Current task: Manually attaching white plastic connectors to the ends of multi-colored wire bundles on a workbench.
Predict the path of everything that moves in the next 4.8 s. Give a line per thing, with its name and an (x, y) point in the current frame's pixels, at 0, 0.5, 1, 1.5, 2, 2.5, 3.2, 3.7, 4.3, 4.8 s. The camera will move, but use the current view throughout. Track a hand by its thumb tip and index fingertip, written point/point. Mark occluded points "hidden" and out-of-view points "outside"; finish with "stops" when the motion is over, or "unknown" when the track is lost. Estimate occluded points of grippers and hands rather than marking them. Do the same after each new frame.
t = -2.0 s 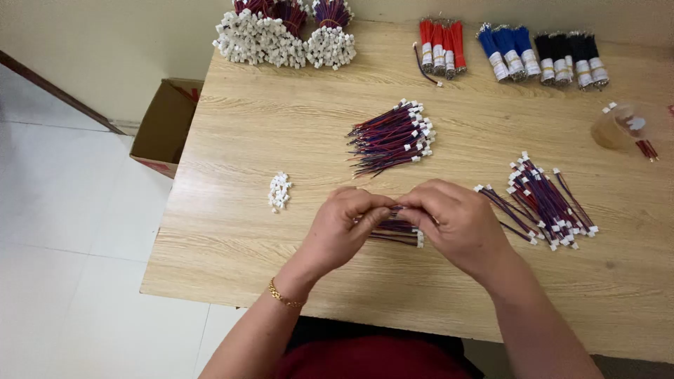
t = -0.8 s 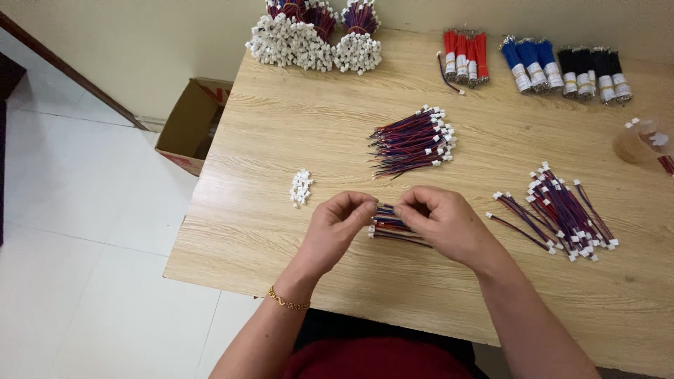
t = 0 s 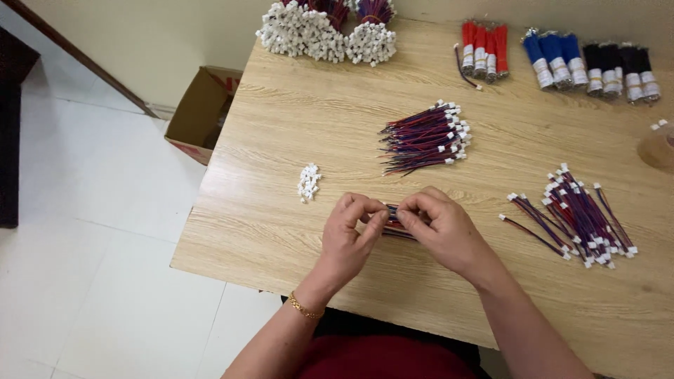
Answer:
red and blue wire set with white plug: (394, 208) (410, 203) (406, 206) (401, 207) (401, 208) (397, 205) (397, 204) (398, 205) (401, 203) (406, 195)
small white plastic connector: hidden hidden (371, 191) (390, 199) (391, 204) (393, 202) (387, 201) (392, 202) (396, 200) (402, 191)
left hand: (385, 212)/(385, 210) (320, 178)/(319, 175) (369, 183)/(366, 183) (381, 193)/(389, 191) (383, 197)/(390, 194) (389, 198)/(393, 196) (381, 193)/(388, 193) (387, 196)/(392, 195) (390, 195)/(396, 194) (395, 188)/(401, 188)
right hand: (399, 214)/(398, 213) (411, 207)/(409, 206) (407, 211)/(408, 210) (407, 214)/(409, 216) (406, 213)/(410, 216) (398, 208)/(402, 210) (401, 211)/(405, 215) (405, 206)/(407, 213) (404, 204)/(409, 207) (407, 196)/(412, 198)

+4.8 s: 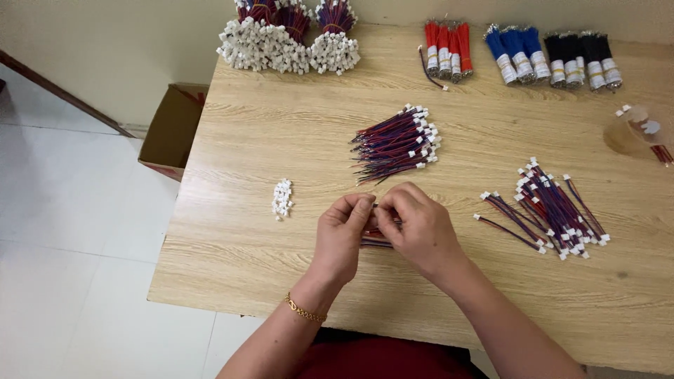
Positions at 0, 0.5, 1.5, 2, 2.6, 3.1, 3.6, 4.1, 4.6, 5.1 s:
red and blue wire set with white plug: (378, 206) (392, 213) (392, 213) (392, 213) (392, 213) hidden hidden hidden hidden hidden
small white plastic connector: (374, 203) (363, 212) hidden hidden hidden hidden hidden hidden hidden hidden
red and blue wire set with white plug: hidden (387, 167) (402, 196) (399, 205) (386, 209) (380, 211) (360, 232) (363, 225) (364, 226) (367, 229)
small white plastic connector: hidden hidden hidden hidden hidden hidden hidden hidden (309, 205) (360, 227)
left hand: (366, 200)/(373, 199) (361, 212)/(361, 206) (394, 197)/(403, 198) (361, 210)/(367, 213) (359, 207)/(369, 203) (364, 209)/(370, 210) (352, 236)/(354, 234) (292, 207)/(290, 203) (309, 204)/(308, 202) (358, 229)/(360, 222)
right hand: (376, 210)/(382, 211) (411, 164)/(414, 153) (414, 198)/(414, 190) (436, 196)/(433, 181) (394, 218)/(395, 217) (389, 214)/(388, 216) (366, 236)/(364, 232) (366, 231)/(368, 227) (364, 233)/(367, 230) (367, 236)/(372, 233)

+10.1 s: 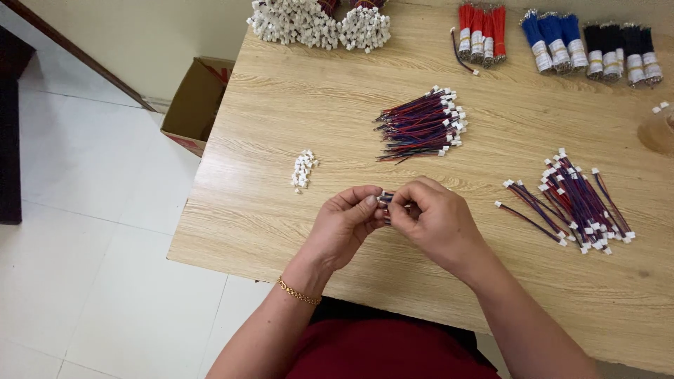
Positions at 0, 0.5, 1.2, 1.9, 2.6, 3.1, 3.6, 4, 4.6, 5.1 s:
red and blue wire set with white plug: (386, 200) (390, 199) (405, 198) hidden hidden hidden hidden hidden hidden hidden
red and blue wire set with white plug: hidden hidden (416, 157) (423, 194) (412, 197) (417, 194) (411, 192) (399, 194) (396, 195) (391, 197)
left hand: (374, 197)/(380, 192) (380, 201)/(386, 194) (365, 206)/(368, 196) (418, 196)/(424, 175) (414, 207)/(419, 188) (399, 202)/(404, 204) (378, 196)/(383, 200) (390, 200)/(395, 201) (384, 195)/(388, 197) (380, 196)/(381, 195)
right hand: (392, 205)/(397, 207) (389, 202)/(396, 204) (434, 165)/(437, 156) (430, 199)/(428, 191) (431, 200)/(428, 189) (438, 196)/(439, 184) (441, 187)/(440, 179) (404, 206)/(399, 205) (408, 201)/(404, 203) (397, 200)/(393, 197)

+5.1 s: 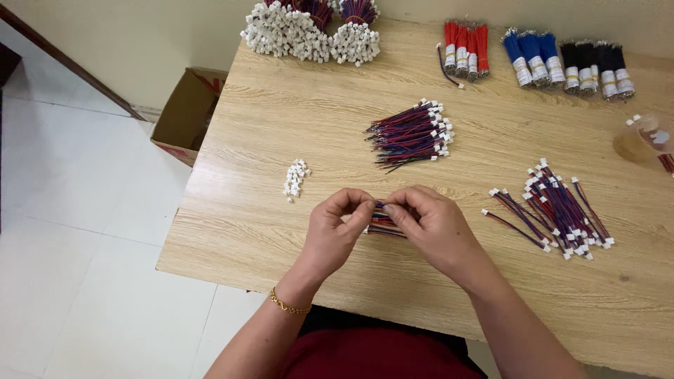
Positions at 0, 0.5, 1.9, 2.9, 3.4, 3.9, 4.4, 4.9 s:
red and blue wire set with white plug: (382, 204) (382, 206) (383, 219) stops
small white plastic connector: hidden hidden (361, 209) (373, 215) stops
left hand: (371, 204)/(372, 202) (370, 200)/(377, 202) (362, 215)/(360, 203) (374, 216)/(377, 215) (375, 215)/(377, 217) (373, 215)/(374, 217) (366, 217)/(371, 211) (366, 215)/(370, 207)
right hand: (388, 207)/(384, 205) (388, 211)/(389, 209) (390, 224)/(391, 226) (388, 221)/(390, 225) (390, 220)/(392, 223) (388, 224)/(388, 223) (391, 221)/(393, 226) (388, 225)/(391, 229)

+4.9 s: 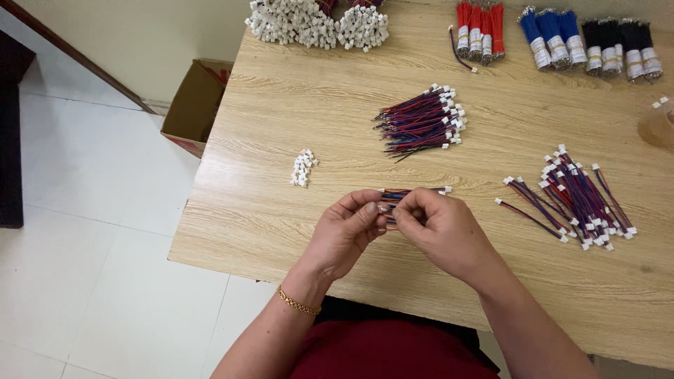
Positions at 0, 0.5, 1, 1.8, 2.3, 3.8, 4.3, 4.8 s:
red and blue wire set with white plug: (392, 208) (392, 208) (392, 213) (389, 210) (391, 207) (420, 180) hidden hidden
red and blue wire set with white plug: hidden hidden hidden hidden hidden (422, 143) (414, 145) (419, 174)
left hand: (374, 205)/(379, 197) (378, 208)/(377, 194) (380, 209)/(378, 196) (373, 205)/(375, 194) (376, 204)/(377, 193) (383, 172)/(383, 156) (408, 159)/(403, 129) (400, 180)/(406, 176)
right hand: (397, 215)/(400, 220) (397, 217)/(401, 220) (396, 217)/(401, 218) (391, 218)/(391, 215) (397, 213)/(399, 215) (449, 151)/(451, 141) (440, 151)/(437, 138) (441, 171)/(435, 157)

